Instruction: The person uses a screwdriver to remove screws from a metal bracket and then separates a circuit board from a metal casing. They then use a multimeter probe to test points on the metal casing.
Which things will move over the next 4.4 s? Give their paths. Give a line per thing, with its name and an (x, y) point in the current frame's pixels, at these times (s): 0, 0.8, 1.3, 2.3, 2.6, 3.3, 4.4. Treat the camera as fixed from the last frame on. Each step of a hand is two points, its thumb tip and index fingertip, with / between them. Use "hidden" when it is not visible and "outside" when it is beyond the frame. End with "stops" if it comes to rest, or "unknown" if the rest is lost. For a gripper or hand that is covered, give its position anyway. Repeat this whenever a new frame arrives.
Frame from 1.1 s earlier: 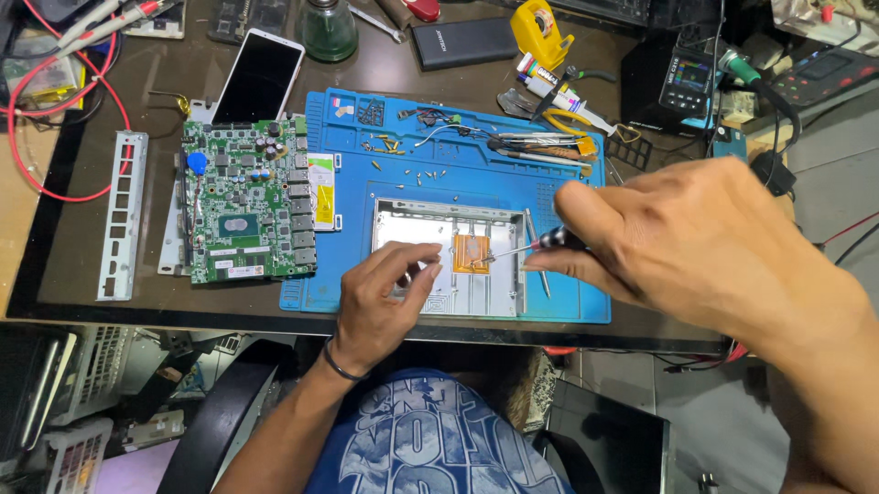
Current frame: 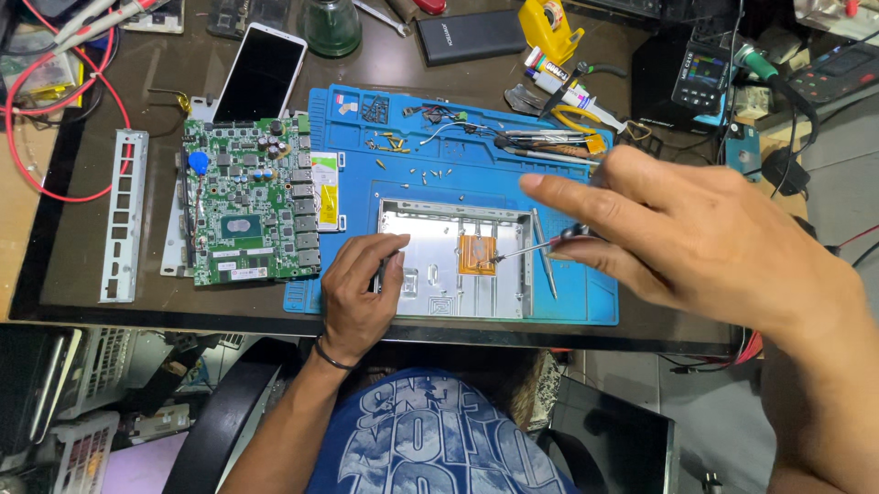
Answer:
black and red screwdriver: (556, 240) (559, 233) (559, 246) (564, 254) stops
right hand: (563, 253)/(534, 176) (553, 243)/(588, 206) (575, 264)/(539, 240) (566, 281)/(645, 254) (572, 285)/(622, 251) (573, 271)/(613, 244) (586, 288)/(608, 259)

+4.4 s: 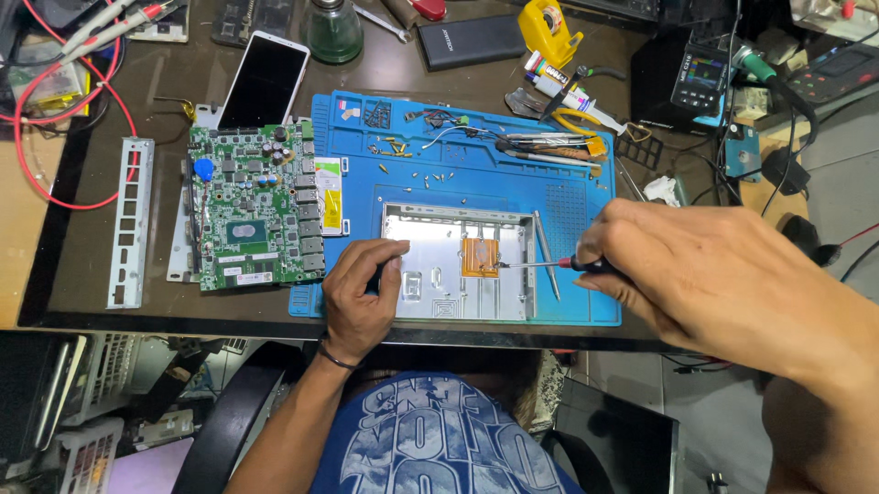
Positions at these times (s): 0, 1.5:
right hand: (587, 289)/(609, 260) (570, 271)/(616, 231)

